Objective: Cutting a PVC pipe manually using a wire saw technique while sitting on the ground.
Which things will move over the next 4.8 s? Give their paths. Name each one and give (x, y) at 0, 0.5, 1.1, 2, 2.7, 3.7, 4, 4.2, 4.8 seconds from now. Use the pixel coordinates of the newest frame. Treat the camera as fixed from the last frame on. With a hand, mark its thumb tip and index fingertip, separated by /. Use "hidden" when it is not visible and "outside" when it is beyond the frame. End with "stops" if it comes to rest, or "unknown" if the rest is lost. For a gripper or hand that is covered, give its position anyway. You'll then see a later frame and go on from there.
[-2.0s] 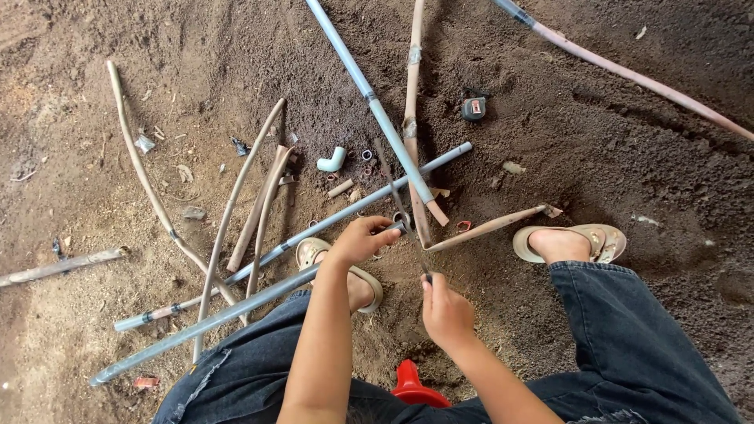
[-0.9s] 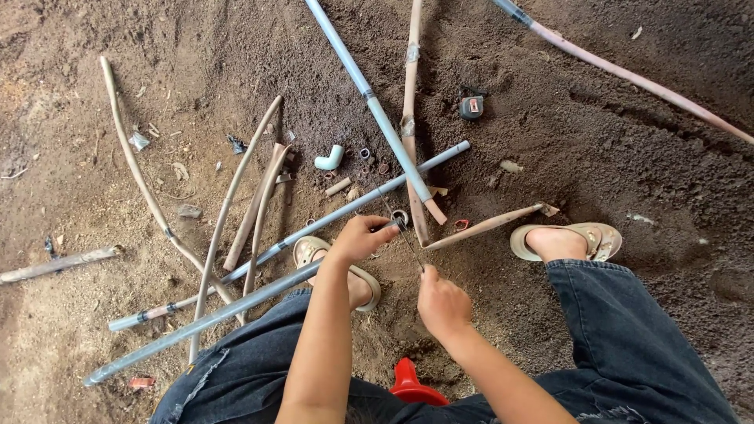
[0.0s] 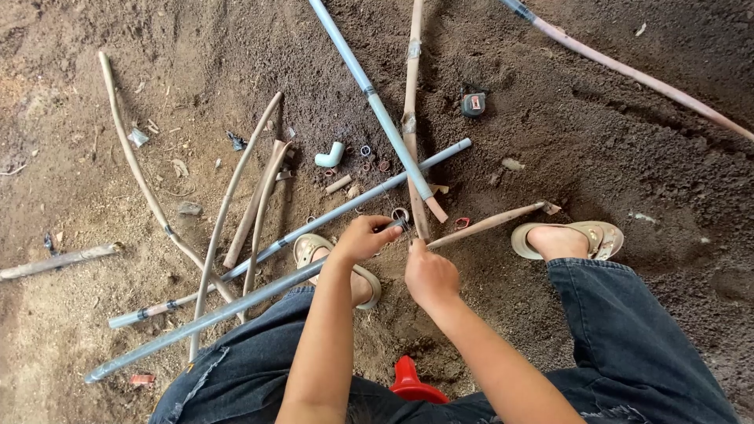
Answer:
thin hacksaw blade: (397, 194) (395, 205) (396, 194) (398, 213) (393, 208) (411, 238) (391, 203) (416, 249) (407, 228)
right hand: (411, 247)/(414, 251) (420, 261)/(419, 261) (414, 249)/(416, 249) (424, 262)/(424, 261) (420, 256)/(419, 258) (437, 290)/(441, 284) (415, 252)/(422, 234) (443, 307)/(446, 300) (429, 278)/(434, 269)

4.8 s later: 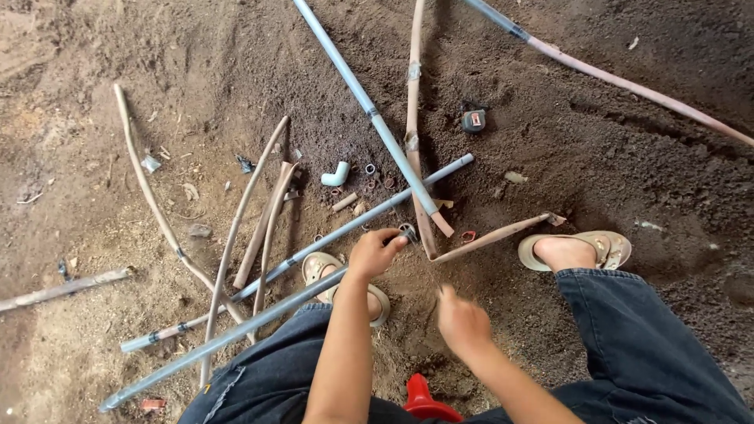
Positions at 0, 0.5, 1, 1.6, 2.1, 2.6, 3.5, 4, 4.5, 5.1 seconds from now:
thin hacksaw blade: (417, 244) (398, 211) (421, 251) (427, 268) (419, 254) (445, 250) (412, 232) (410, 228) (422, 255) (416, 241)
left hand: (404, 239)/(400, 235) (409, 243)/(403, 239) (406, 241)/(402, 236) (408, 240)/(402, 234) (405, 238)/(398, 231) (420, 244)/(400, 233) (409, 249)/(403, 237) (411, 254)/(409, 240) (409, 248)/(405, 236) (410, 244)/(405, 239)
right hand: (441, 294)/(445, 284) (423, 256)/(426, 256) (449, 304)/(453, 295) (456, 325)/(456, 322) (447, 304)/(453, 298) (466, 314)/(459, 307) (446, 296)/(448, 288) (437, 274)/(436, 274) (455, 314)/(458, 310) (445, 295)/(451, 296)

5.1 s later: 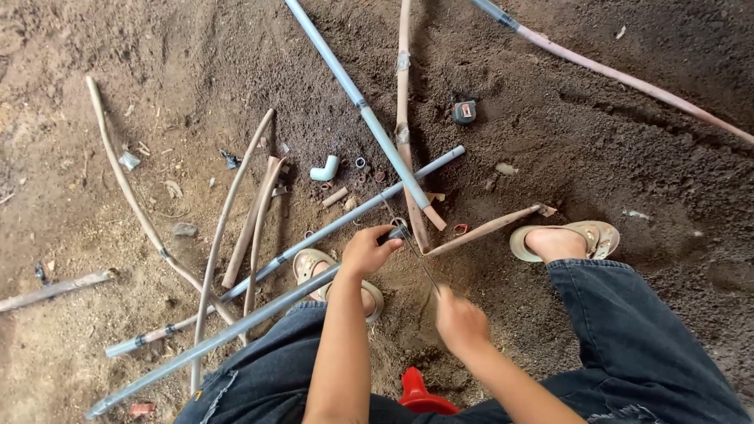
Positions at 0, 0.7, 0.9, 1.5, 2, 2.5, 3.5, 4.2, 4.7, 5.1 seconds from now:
thin hacksaw blade: (408, 238) (409, 245) (417, 252) (419, 264) (397, 221) (396, 213) (404, 243) (410, 251) (389, 216) (414, 252)
right hand: (438, 291)/(443, 292) (442, 300)/(441, 294) (449, 309)/(450, 303) (450, 319)/(451, 316) (420, 266)/(422, 264) (417, 260)/(419, 259) (432, 294)/(432, 288) (438, 301)/(441, 298) (410, 261)/(414, 259) (442, 309)/(445, 302)

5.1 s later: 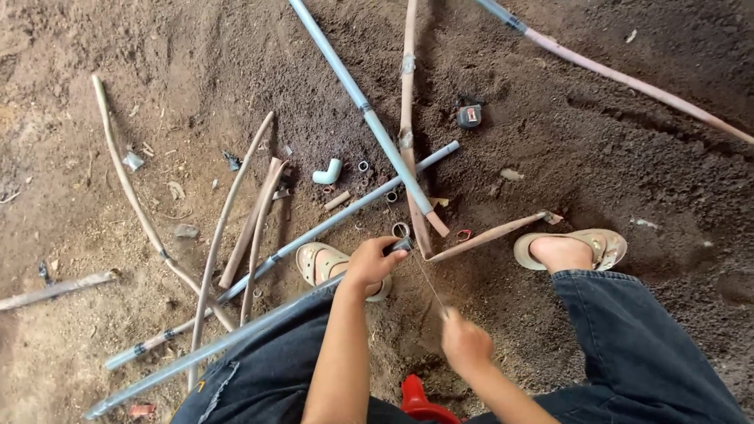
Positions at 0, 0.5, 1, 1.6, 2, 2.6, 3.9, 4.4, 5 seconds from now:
long blue-gray PVC pipe: (247, 330) (249, 330) (254, 326) (257, 325) (260, 320) (258, 323) (255, 323) (255, 322) (251, 327)
thin hacksaw blade: (417, 259) (416, 264) (400, 233) (397, 228) (408, 241) (412, 261) (415, 266) (409, 256) (406, 246)
right hand: (445, 317)/(448, 310) (444, 318)/(447, 318) (421, 279)/(422, 276) (417, 274)/(419, 274) (429, 291)/(429, 287) (443, 315)/(445, 319) (448, 323)/(449, 320) (434, 309)/(435, 304) (431, 295)/(431, 292)

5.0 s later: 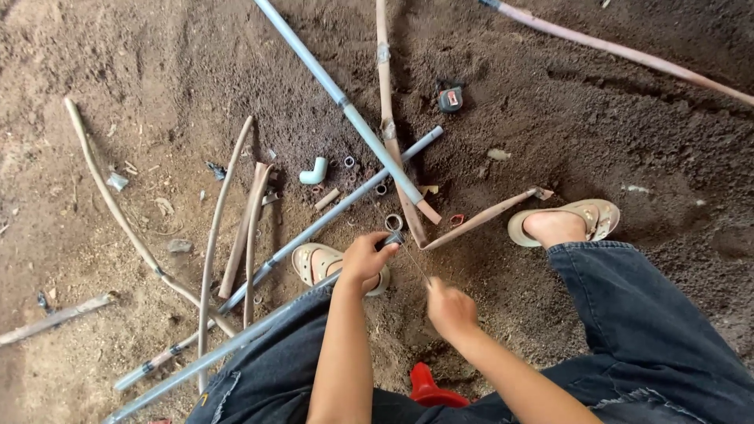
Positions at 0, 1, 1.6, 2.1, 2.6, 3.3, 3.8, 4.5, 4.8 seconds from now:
long blue-gray PVC pipe: (251, 333) (248, 335) (247, 336) (254, 333) (259, 328) (268, 327) (257, 336) (255, 336) (240, 311)
thin hacksaw blade: (401, 238) (409, 247) (422, 259) (412, 252) (395, 224) (397, 225) (391, 224) (390, 218) (415, 251)
left hand: (397, 247)/(394, 238) (400, 247)/(395, 240) (401, 245)/(396, 240) (400, 246)/(395, 237) (399, 247)/(395, 238) (399, 249)/(395, 239) (400, 249)/(395, 241) (401, 249)/(396, 240) (413, 261)/(408, 252)
right hand: (429, 285)/(429, 282) (439, 296)/(442, 287) (457, 317)/(455, 311) (438, 303)/(441, 298) (416, 266)/(418, 267) (422, 274)/(423, 271) (412, 263)/(418, 262) (411, 261)/(417, 258) (444, 299)/(443, 299)

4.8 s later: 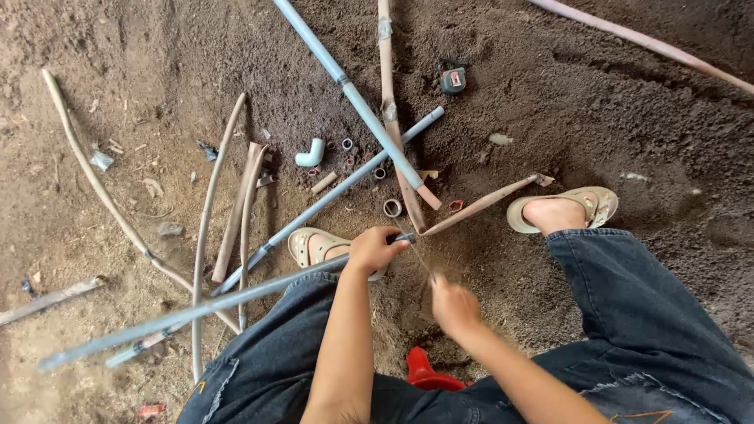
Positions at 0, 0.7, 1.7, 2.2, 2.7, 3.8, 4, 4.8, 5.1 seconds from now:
long blue-gray PVC pipe: (230, 300) (244, 328) (247, 327) (245, 327) (245, 327) (240, 325) stops
thin hacksaw blade: (406, 234) (444, 214) (403, 213) (398, 224) (381, 202) (411, 245) (393, 218) (383, 207) (404, 237)
left hand: (406, 244)/(400, 235) (403, 222)/(388, 224) (398, 240)/(392, 224) (399, 237)/(391, 225) (396, 235)/(389, 225) stops
right hand: (436, 281)/(435, 281) (454, 282)/(443, 282) (429, 270)/(425, 272) (433, 276)/(433, 274) (407, 246)/(410, 245) (447, 302)/(447, 296) (417, 262)/(422, 260) (409, 252)/(413, 250) (436, 286)/(437, 284)

